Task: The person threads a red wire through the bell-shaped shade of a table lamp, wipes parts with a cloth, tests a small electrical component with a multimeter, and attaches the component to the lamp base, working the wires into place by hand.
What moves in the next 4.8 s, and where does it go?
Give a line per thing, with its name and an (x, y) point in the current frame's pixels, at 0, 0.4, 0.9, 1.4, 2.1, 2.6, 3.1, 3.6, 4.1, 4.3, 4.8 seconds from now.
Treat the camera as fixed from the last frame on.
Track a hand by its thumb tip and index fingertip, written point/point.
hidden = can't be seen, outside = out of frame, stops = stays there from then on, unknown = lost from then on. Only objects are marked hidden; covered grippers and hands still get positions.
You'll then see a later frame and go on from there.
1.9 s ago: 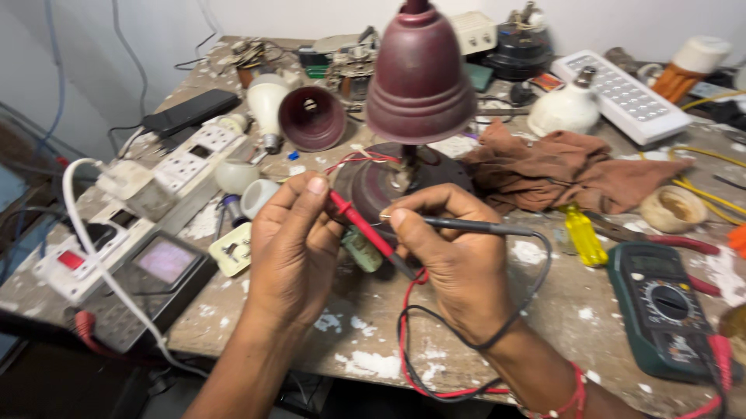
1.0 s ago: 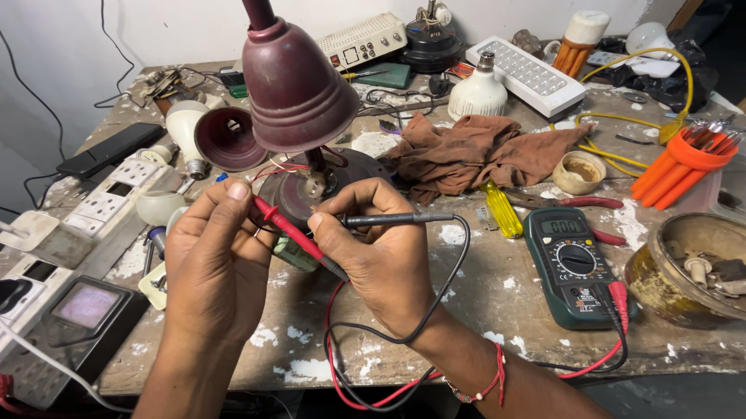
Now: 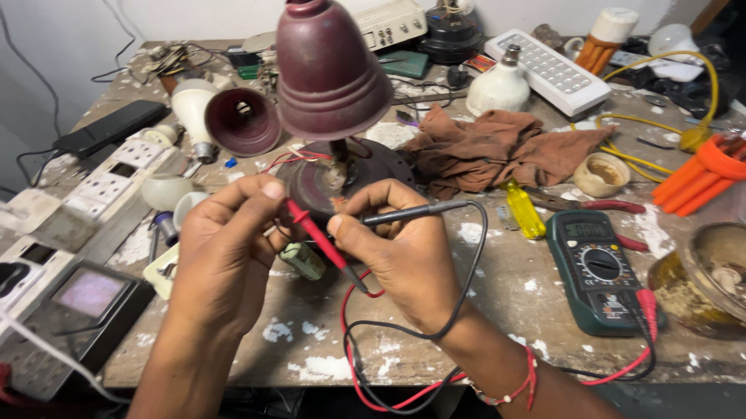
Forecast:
red multimeter probe: (322, 241) (322, 246) (325, 249) (321, 254) (325, 252) (345, 248) (569, 186) (690, 241) (649, 237) (584, 235) (517, 184)
black multimeter probe: (408, 213) (422, 199) (396, 198) (391, 203) (405, 194) (403, 281) (611, 222) (733, 284) (667, 277) (599, 270) (492, 232)
pale green cylindrical capacitor with wires: (303, 258) (298, 266) (296, 267) (299, 267) (300, 267) (307, 272) (374, 283) (464, 243) (472, 229) stops
left hand: (272, 189)/(280, 191) (275, 197)/(284, 202) (283, 203)/(292, 203) (276, 206)/(284, 202) (281, 208)/(291, 206) (310, 215)/(315, 212) (391, 219)/(388, 214) (486, 166)/(483, 169) (499, 189)/(485, 168) (513, 199)/(494, 166) (476, 176)/(482, 157)
right hand: (338, 223)/(348, 213) (360, 206)/(363, 203) (344, 214)/(347, 203) (332, 220)/(337, 211) (347, 209)/(354, 200) (348, 267)/(347, 248) (565, 199)/(562, 174) (707, 263)/(690, 234) (670, 274)/(649, 231) (603, 265)/(590, 221) (513, 220)/(532, 142)

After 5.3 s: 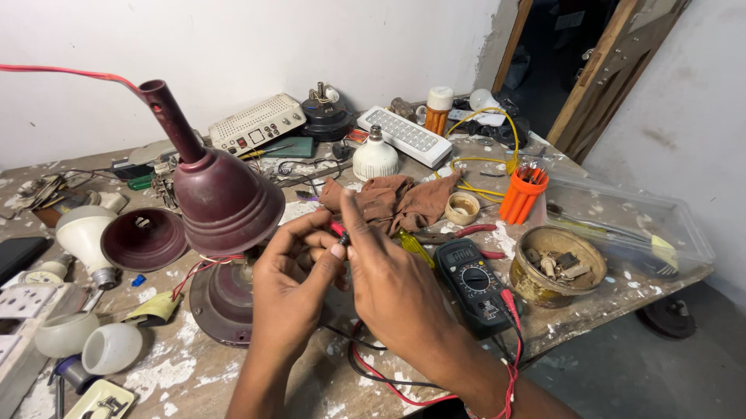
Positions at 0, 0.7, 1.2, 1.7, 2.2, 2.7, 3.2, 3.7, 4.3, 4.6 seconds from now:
red multimeter probe: (339, 229) (459, 278) (470, 301) (470, 301) (471, 291) (457, 286) (433, 256) (424, 254) (423, 262) (417, 254)
black multimeter probe: (345, 242) (345, 258) (380, 265) (401, 253) (386, 223) (397, 247) (379, 239) (382, 231) (375, 234) (374, 237)
left hand: (339, 252)/(327, 216) (358, 252)/(358, 232) (397, 268)/(393, 250) (378, 273)/(396, 247) (368, 248)/(388, 211) (421, 256)/(412, 238) (388, 237)/(391, 228) (378, 231)/(389, 223) (374, 234)/(379, 232) (375, 238)/(377, 234)
right hand: (353, 256)/(353, 189) (457, 285)/(450, 263) (464, 305)/(461, 283) (465, 305)/(461, 283) (478, 292)/(466, 277) (461, 295)/(452, 278) (439, 264)/(426, 242) (429, 259)/(416, 250) (428, 266)/(410, 253) (428, 256)/(405, 248)

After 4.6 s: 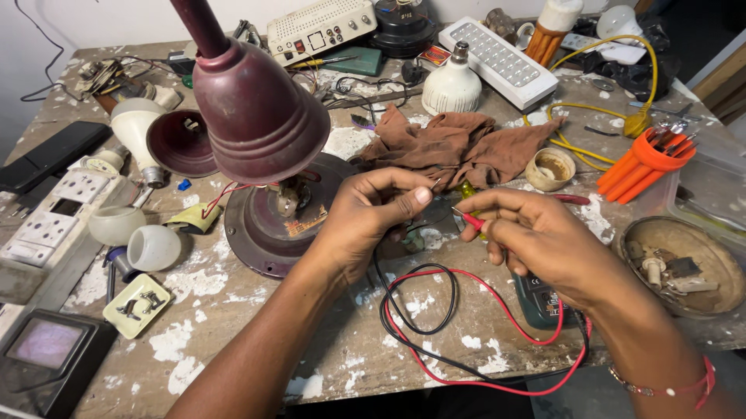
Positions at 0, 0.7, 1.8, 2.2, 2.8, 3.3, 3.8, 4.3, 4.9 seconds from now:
red multimeter probe: (474, 222) hidden hidden hidden (497, 233) (510, 211) (410, 226) (428, 228) (429, 234)
black multimeter probe: (425, 194) (424, 197) hidden hidden (409, 195) (406, 169) (384, 213) (393, 228) (410, 221)
left hand: (427, 196)/(431, 191) (427, 197)/(426, 198) (416, 201)/(398, 216) (423, 204)/(409, 214) (422, 200)/(424, 185) (411, 178)/(397, 131) (396, 195)/(393, 131) (414, 200)/(419, 174) (385, 182)/(392, 159)
right hand: (488, 228)/(461, 212) (457, 207)/(452, 216) (445, 252)/(444, 262) (462, 240)/(459, 247) (494, 248)/(489, 218) (510, 210)/(507, 180) (421, 173)/(419, 157) (450, 199)/(443, 178) (412, 269)/(406, 264)

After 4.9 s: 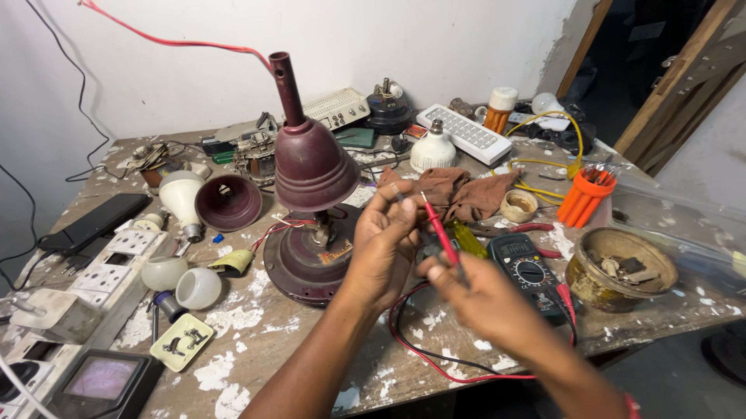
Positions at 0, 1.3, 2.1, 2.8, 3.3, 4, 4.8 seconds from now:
red multimeter probe: (444, 240) (485, 273) (569, 63) (385, 139) (374, 158) stops
black multimeter probe: (425, 239) (516, 262) (588, 20) (385, 120) hidden hidden hidden
dark green digital multimeter: (528, 278) (525, 279) (584, 90) (405, 143) (386, 157) stops
pale green cylindrical capacitor with wires: (427, 251) (427, 251) (429, 247) (429, 245) (426, 239) (429, 245) (441, 241)
left hand: (409, 203)/(409, 189) (431, 257)/(425, 234) (430, 254)/(426, 241) (429, 252)/(427, 239) (429, 248)/(425, 231) (423, 229)/(418, 216) (411, 198)/(406, 200)
right hand: (432, 275)/(425, 275) (502, 278)/(534, 237) (562, 77)/(609, 65) (391, 152)/(405, 121) (376, 168)/(388, 139) (411, 226)/(402, 204) (430, 207)/(431, 212)

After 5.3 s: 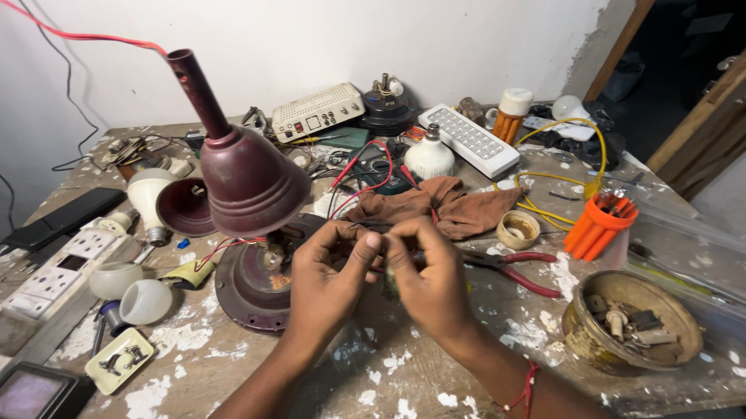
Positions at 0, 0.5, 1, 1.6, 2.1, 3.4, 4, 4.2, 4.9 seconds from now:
pale green cylindrical capacitor with wires: (392, 279) (386, 279) (402, 263) (403, 252) (338, 251) (326, 243) (299, 252) (294, 250) (293, 257)
left hand: (372, 236)/(372, 244) (361, 240)/(366, 237) (369, 241)/(369, 244) (212, 272)/(218, 275) (237, 254)/(239, 252) (257, 251)/(261, 254) (262, 263)/(262, 252) (263, 262)/(260, 256) (267, 263)/(258, 270)
right hand: (386, 240)/(389, 243) (389, 239)/(390, 243) (433, 220)/(421, 227) (430, 212)/(420, 219) (353, 250)/(351, 219) (338, 248)/(349, 217) (314, 261)/(322, 232) (310, 262)/(319, 232) (302, 272)/(312, 250)

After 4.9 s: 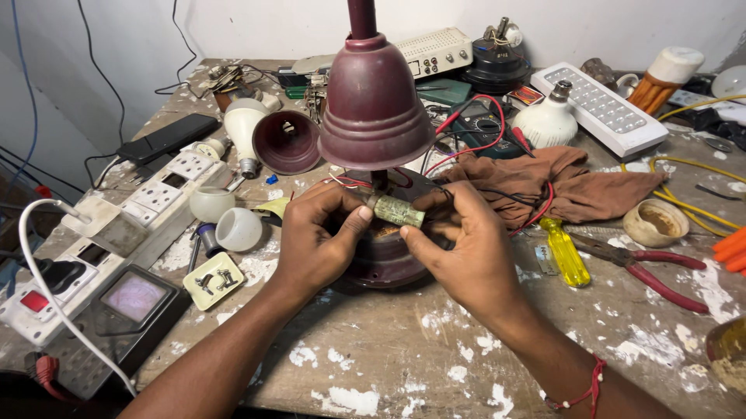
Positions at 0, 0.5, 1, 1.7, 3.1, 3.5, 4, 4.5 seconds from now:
pale green cylindrical capacitor with wires: (397, 211) (394, 210) (388, 212) (386, 212) (375, 201) stops
left hand: (369, 212)/(357, 218) (364, 208)/(355, 217) (360, 209)/(349, 213) (334, 196)/(324, 180) (361, 213)/(359, 182) (360, 214)/(355, 178) (355, 214)/(348, 178) (354, 215)/(347, 181)
right hand: (406, 228)/(420, 206) (398, 224)/(413, 209) (401, 231)/(449, 178) (397, 235)/(404, 205) (388, 224)/(411, 204) (386, 224)/(406, 208) (390, 228)/(408, 194) (386, 227)/(400, 194)

